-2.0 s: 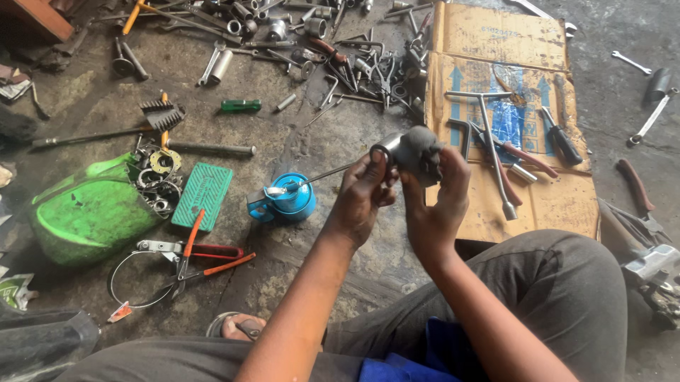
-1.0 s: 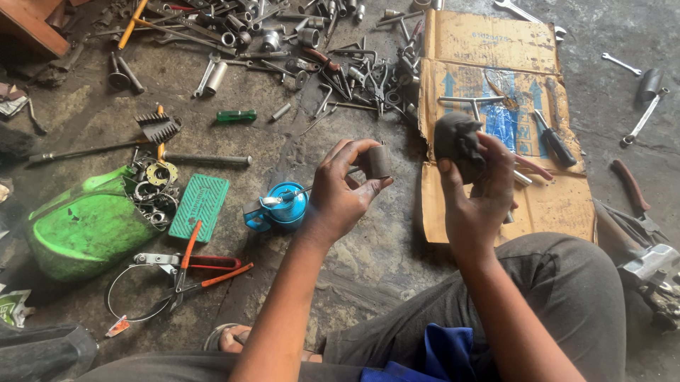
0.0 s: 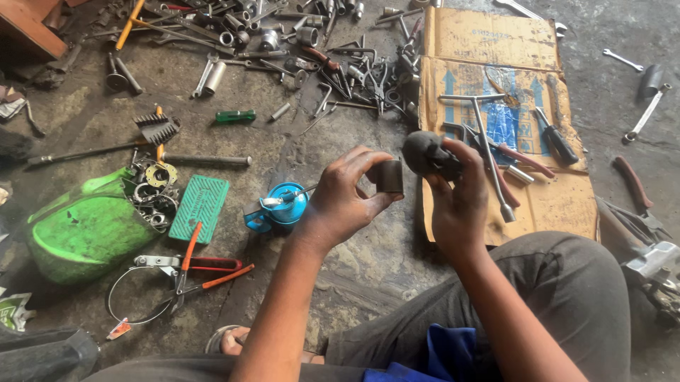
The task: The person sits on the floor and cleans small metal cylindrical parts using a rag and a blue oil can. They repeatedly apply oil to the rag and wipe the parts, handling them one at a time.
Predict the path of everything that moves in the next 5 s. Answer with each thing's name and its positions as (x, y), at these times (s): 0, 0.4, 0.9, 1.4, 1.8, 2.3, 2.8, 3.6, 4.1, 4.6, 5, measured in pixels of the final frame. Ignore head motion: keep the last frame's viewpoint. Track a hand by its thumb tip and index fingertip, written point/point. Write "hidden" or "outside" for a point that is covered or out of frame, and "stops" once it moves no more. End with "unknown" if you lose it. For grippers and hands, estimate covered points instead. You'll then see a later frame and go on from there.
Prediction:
steel cylindrical socket: (389, 177) (376, 166) (385, 189) (386, 184) (381, 179) (366, 172) (367, 182) (373, 188) (405, 199) (398, 186) (397, 181)
dark grey rag: (429, 155) (452, 150) (416, 168) (411, 163) (419, 157) (448, 157) (416, 165) (394, 178) (411, 163) (428, 160) (422, 162)
left hand: (400, 198)/(394, 159) (392, 185)/(374, 150) (400, 207)/(380, 180) (396, 202)/(383, 180) (393, 199)/(382, 173) (378, 193)/(374, 156) (369, 197)/(370, 160) (392, 209)/(361, 119) (408, 217)/(379, 121) (407, 208)/(370, 111) (410, 207)/(374, 107)
right hand: (428, 177)/(445, 143) (446, 171)/(466, 139) (426, 187)/(431, 156) (420, 182)/(427, 153) (424, 177)/(435, 145) (461, 170)/(456, 150) (427, 179)/(428, 158) (406, 196)/(408, 163) (415, 182)/(423, 152) (435, 179)/(441, 151) (439, 172)/(429, 157)

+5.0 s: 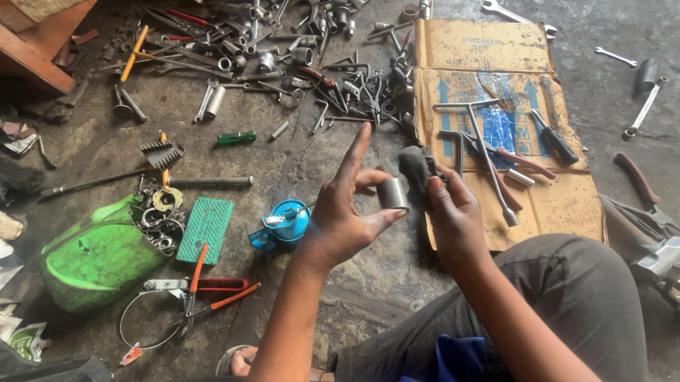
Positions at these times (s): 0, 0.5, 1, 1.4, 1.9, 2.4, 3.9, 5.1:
steel cylindrical socket: (392, 194) (410, 189) (413, 190) (411, 191) (371, 197) (383, 200) (359, 177) (356, 176)
dark grey rag: (418, 172) (410, 167) (400, 170) (405, 168) (392, 187) (402, 178) (389, 260) (371, 259)
left hand: (407, 219)/(363, 124) (415, 214)/(411, 166) (415, 211)/(424, 168) (413, 213)/(405, 174) (386, 211)/(373, 176) (398, 217)/(389, 182) (373, 195)/(362, 169) (371, 194)/(358, 168)
right hand: (435, 180)/(425, 166) (432, 185)/(404, 184) (426, 192)/(402, 191) (426, 189)/(402, 187) (401, 207)/(408, 169) (408, 203)/(412, 165) (390, 242)/(406, 227) (404, 235)/(384, 228)

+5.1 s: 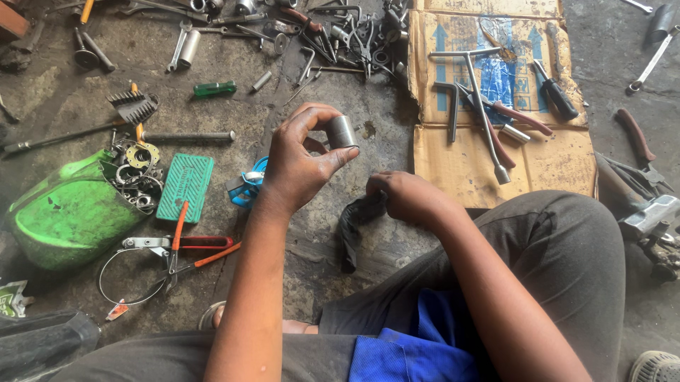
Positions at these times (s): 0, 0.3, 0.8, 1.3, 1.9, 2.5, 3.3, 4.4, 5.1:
dark grey rag: (357, 223) (353, 231) (359, 219) (352, 212) (348, 235) (358, 227) (354, 234) (396, 215) (402, 218)
left hand: (357, 152)/(343, 124) (357, 152)/(344, 122) (355, 152)/(344, 122) (355, 154)/(340, 125) (349, 149)/(333, 120) (353, 153)/(337, 126) (357, 155)/(341, 128) (361, 165)/(343, 140) (362, 164)/(344, 139)
right hand: (392, 199)/(372, 192) (348, 229)/(355, 165) (384, 219)/(353, 177) (368, 201)/(363, 188) (362, 237)/(366, 218) (364, 226)/(379, 210) (375, 226)/(373, 208) (416, 196)/(421, 193) (422, 192)/(423, 192)

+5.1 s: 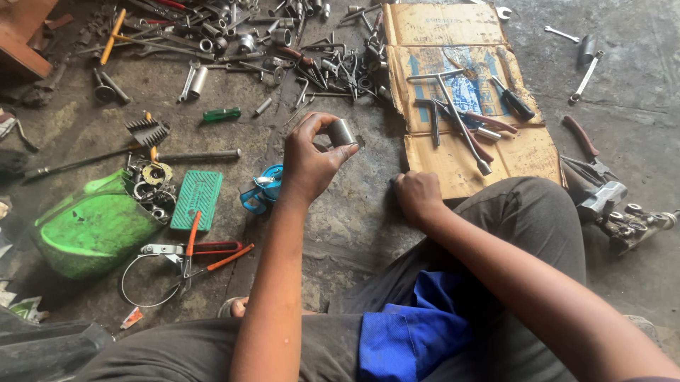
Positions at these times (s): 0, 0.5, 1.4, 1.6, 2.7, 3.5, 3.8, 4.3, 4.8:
steel cylindrical socket: (341, 133) (342, 133) (344, 131) (359, 140) hidden hidden (405, 129) (403, 129) hidden
dark grey rag: (392, 195) (410, 213) (410, 213) (410, 213) (410, 213) hidden hidden hidden hidden
blue cloth: (414, 329) (414, 329) (420, 243) (444, 213) (418, 149) (402, 146) (400, 150) (389, 170) (387, 139)
left hand: (356, 148)/(340, 128) (358, 148)/(342, 127) (363, 149)/(349, 124) (377, 160)/(363, 129) (430, 178)/(401, 93) (380, 142)/(384, 148) (359, 147)/(384, 130) (367, 163)/(385, 148) (380, 132)/(375, 133)
right hand: (407, 188)/(408, 188) (384, 254)/(382, 242) (456, 261)/(448, 238) (476, 180)/(473, 162) (424, 148)/(415, 119) (421, 123)/(397, 128) (431, 115)/(407, 125) (418, 120)/(393, 125) (392, 131)/(383, 125)

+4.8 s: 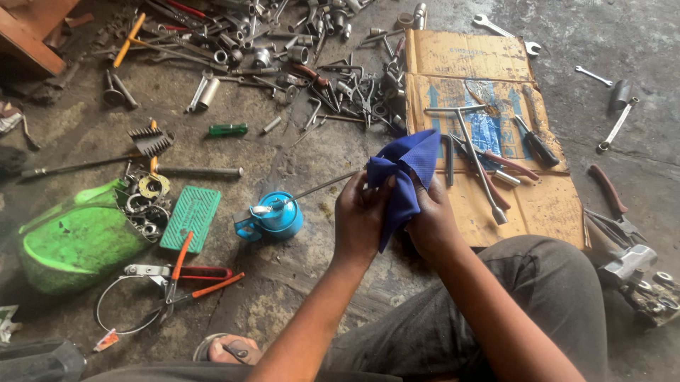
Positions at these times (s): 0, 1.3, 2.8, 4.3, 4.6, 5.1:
steel cylindrical socket: hidden hidden (406, 167) hidden hidden (388, 165)
blue cloth: (403, 178) (402, 179) (411, 181) (393, 168) (370, 176) (398, 179)
left hand: (394, 178)/(390, 177) (395, 182)/(387, 173) (400, 185)/(393, 168) (379, 164)/(370, 165) (356, 163)/(357, 160) (384, 180)/(377, 169)
right hand: (409, 175)/(399, 166) (419, 165)/(401, 165) (424, 167)/(412, 161) (415, 171)/(396, 153) (408, 191)/(388, 176) (404, 180)/(393, 161)

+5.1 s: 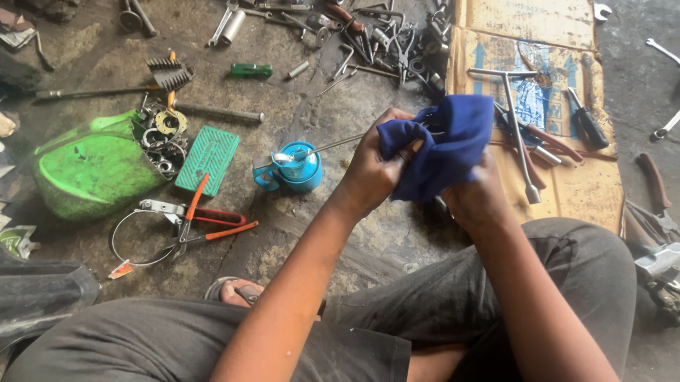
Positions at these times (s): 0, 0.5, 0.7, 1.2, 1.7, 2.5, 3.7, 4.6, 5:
steel cylindrical socket: (433, 129) (450, 135) (440, 133) (443, 156) (428, 151) (355, 132) hidden (528, 148) (528, 148)
blue cloth: (442, 146) (448, 145) (445, 150) (446, 171) (455, 154) (410, 163) (392, 133) (446, 148) (399, 200)
left hand: (426, 145)/(420, 133) (424, 134)/(420, 136) (419, 130)/(417, 129) (453, 183)/(450, 145) (436, 161)/(444, 128) (340, 109)/(357, 114) (548, 142)/(558, 127) (408, 142)/(410, 130) (335, 224)/(342, 214)
right hand: (449, 148)/(439, 126) (458, 138)/(448, 125) (460, 134)/(436, 129) (461, 137)/(443, 133) (476, 133)/(447, 125) (415, 139)/(396, 141) (412, 129)/(394, 120) (419, 138)/(420, 125) (415, 191)/(410, 143)

